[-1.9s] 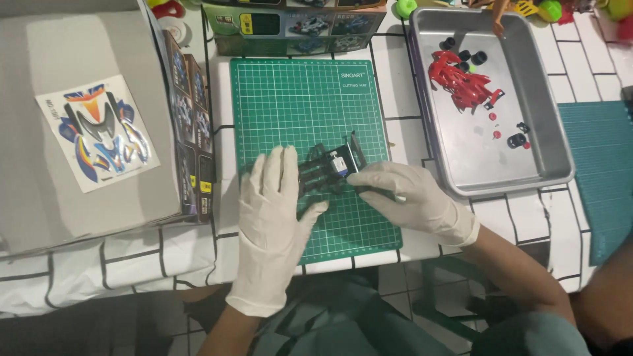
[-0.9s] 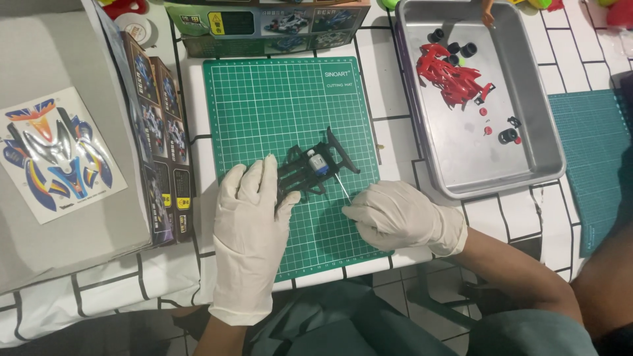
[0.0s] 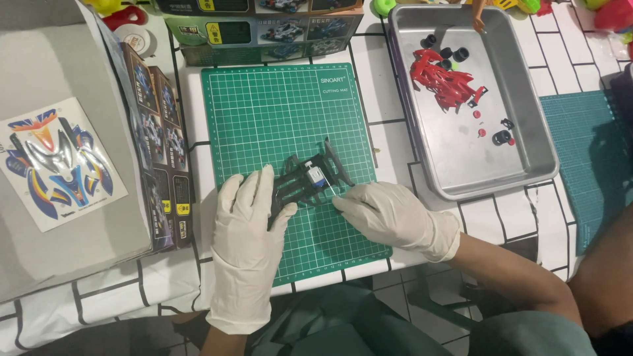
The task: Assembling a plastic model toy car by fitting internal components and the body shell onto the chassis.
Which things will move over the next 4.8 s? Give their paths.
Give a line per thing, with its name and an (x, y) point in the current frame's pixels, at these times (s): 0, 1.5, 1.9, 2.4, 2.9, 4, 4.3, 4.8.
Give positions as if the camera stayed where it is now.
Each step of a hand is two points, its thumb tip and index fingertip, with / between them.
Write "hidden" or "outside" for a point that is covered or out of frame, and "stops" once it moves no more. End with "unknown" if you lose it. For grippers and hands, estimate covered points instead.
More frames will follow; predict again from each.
black toy car chassis: (299, 184) (306, 187) (304, 189) (301, 191) (305, 188) (317, 190) (315, 186) (315, 185)
small green gear: (454, 65) (454, 65) (420, 89) (372, 122) (316, 160) hidden hidden hidden
left hand: (291, 204)/(267, 169) (297, 208)/(272, 172) (294, 210)/(269, 173) (296, 211)/(270, 174) (305, 213)/(297, 161) (321, 231)/(326, 151) (319, 219)/(322, 151) (321, 217)/(319, 152)
right hand: (347, 208)/(337, 197) (471, 85)/(454, 86) (456, 65)/(454, 61) (482, 51)/(488, 68) (329, 158)/(320, 153) (351, 206)/(344, 195) stops

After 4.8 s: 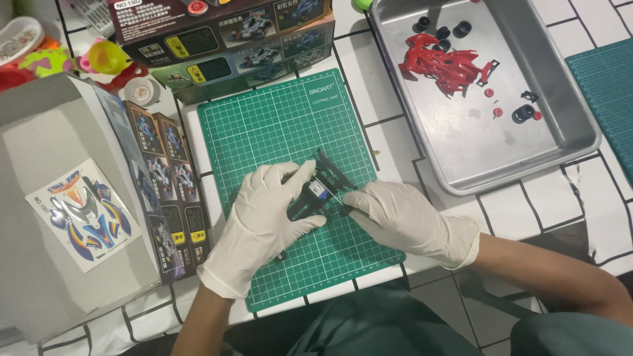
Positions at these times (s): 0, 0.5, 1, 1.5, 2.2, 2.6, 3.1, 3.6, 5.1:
metal axle with black wheel: (340, 203) (341, 202) (342, 203) (341, 204) (337, 201) (334, 205) (328, 207) (329, 204) (318, 225)
left hand: (322, 229)/(311, 166) (322, 226)/(315, 163) (324, 228)/(316, 166) (327, 229)/(316, 168) (328, 221)/(308, 166) (323, 219)/(309, 165) (317, 219)/(307, 167) (319, 214)/(300, 159) (350, 232)/(293, 155)
right hand: (356, 211)/(348, 200) (356, 211)/(350, 200) (354, 209)/(348, 197) (354, 210)/(348, 197) (341, 205)/(347, 192) (344, 205)/(348, 194) (340, 206)/(346, 195) (342, 206)/(347, 193) (421, 171)/(412, 162)

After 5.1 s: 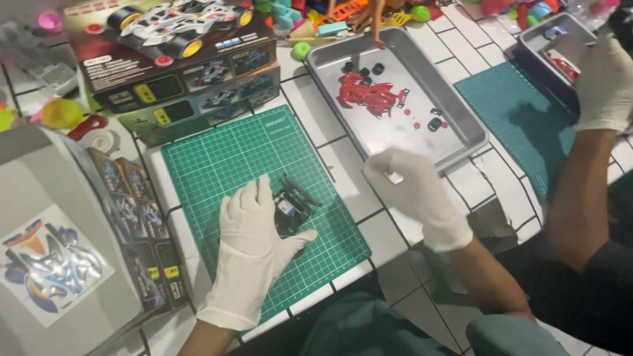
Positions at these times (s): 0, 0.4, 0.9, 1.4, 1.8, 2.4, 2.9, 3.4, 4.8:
black toy car chassis: (284, 215) (282, 218) (283, 233) (284, 238) (284, 237) (283, 239) (277, 235) (272, 236) (270, 232)
metal axle with black wheel: (300, 215) (300, 215) (300, 215) (300, 215) (300, 215) (300, 215) (287, 226) (290, 227) (286, 190)
black wheel with tire: (435, 125) (439, 122) (321, 167) (285, 205) (286, 207) (284, 208) (278, 205) (279, 208) (265, 170)
left hand: (321, 238)/(261, 176) (316, 235)/(263, 190) (310, 255)/(274, 201) (307, 249)/(276, 205) (302, 248)/(277, 204) (303, 249)/(276, 205) (302, 256)/(264, 200) (284, 250)/(264, 222) (286, 270)/(238, 227)
right hand: (370, 174)/(362, 168) (441, 127)/(431, 118) (324, 170)/(310, 165) (289, 205)/(281, 199) (289, 204)/(279, 197) (291, 206)/(281, 199) (287, 264)/(263, 195) (285, 247)/(274, 192) (405, 73)/(385, 56)

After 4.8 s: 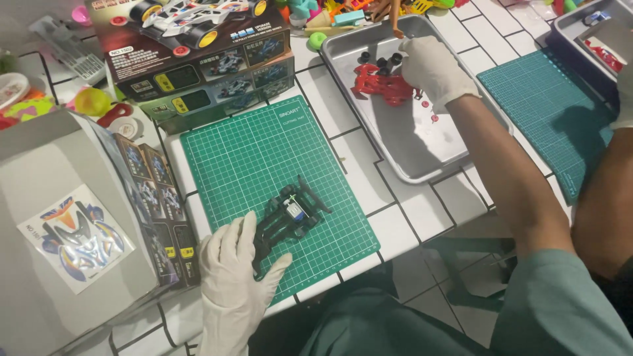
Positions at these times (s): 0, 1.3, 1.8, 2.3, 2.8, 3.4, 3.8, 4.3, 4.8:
black toy car chassis: (280, 222) (269, 191) stops
black rubber tire: (397, 59) (338, 99) (317, 150) (299, 196) (282, 238) (287, 234) (287, 242) (293, 246) (288, 239)
left hand: (293, 259)/(248, 215) (275, 218)/(234, 192) (293, 253)/(291, 249) (279, 250)/(274, 238) (286, 255)/(274, 240) (290, 254)/(277, 238) (292, 255)/(275, 240) (297, 258)/(286, 246) (298, 252)/(279, 240)
right hand: (422, 64)/(402, 46) (342, 102)/(332, 85) (296, 251)/(282, 234) (312, 255)/(282, 237) (304, 249)/(293, 231) (299, 242)/(285, 222) (300, 251)/(287, 231) (306, 263)/(294, 239) (304, 251)/(292, 234)

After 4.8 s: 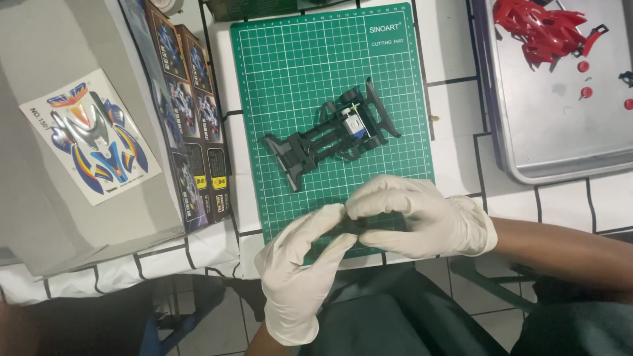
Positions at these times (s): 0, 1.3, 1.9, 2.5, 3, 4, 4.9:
black rubber tire: (351, 224) (354, 256) (361, 258) (355, 241) (491, 113) (534, 111) (534, 111)
left hand: (352, 232)/(333, 213) (353, 253)/(345, 216) (354, 252)/(354, 237) (341, 242)/(330, 211) (348, 238)/(325, 193) (349, 248)/(325, 191) (344, 240)/(329, 189)
right hand: (361, 235)/(353, 212) (361, 263)/(363, 242) (366, 258)/(371, 250) (365, 255)/(342, 219) (497, 129)/(482, 94) outside outside

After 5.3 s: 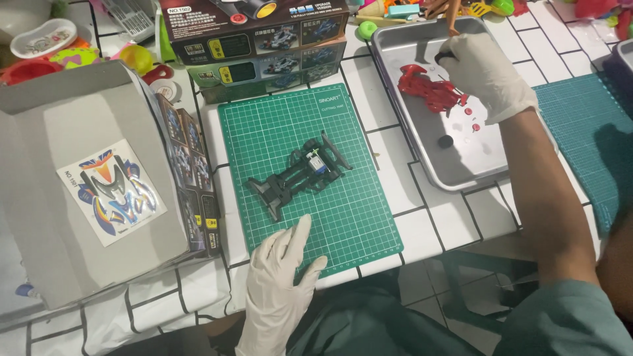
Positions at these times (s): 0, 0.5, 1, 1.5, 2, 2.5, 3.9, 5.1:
black rubber tire: (442, 59) (314, 226) (307, 229) (302, 225) (302, 224) (302, 220) (307, 231) (304, 224)
left hand: (323, 258)/(304, 218) (315, 240)/(291, 211) (314, 247)/(297, 224) (313, 246)/(295, 223) (303, 240)/(295, 228) (309, 243)/(285, 217) (312, 247)/(299, 223) (316, 246)/(295, 225)
right hand: (451, 62)/(461, 71) (320, 233)/(303, 219) (316, 245)/(309, 221) (314, 237)/(309, 218) (315, 238)/(312, 218) (314, 233)/(308, 217) (319, 241)/(312, 220) (317, 231)/(313, 219)

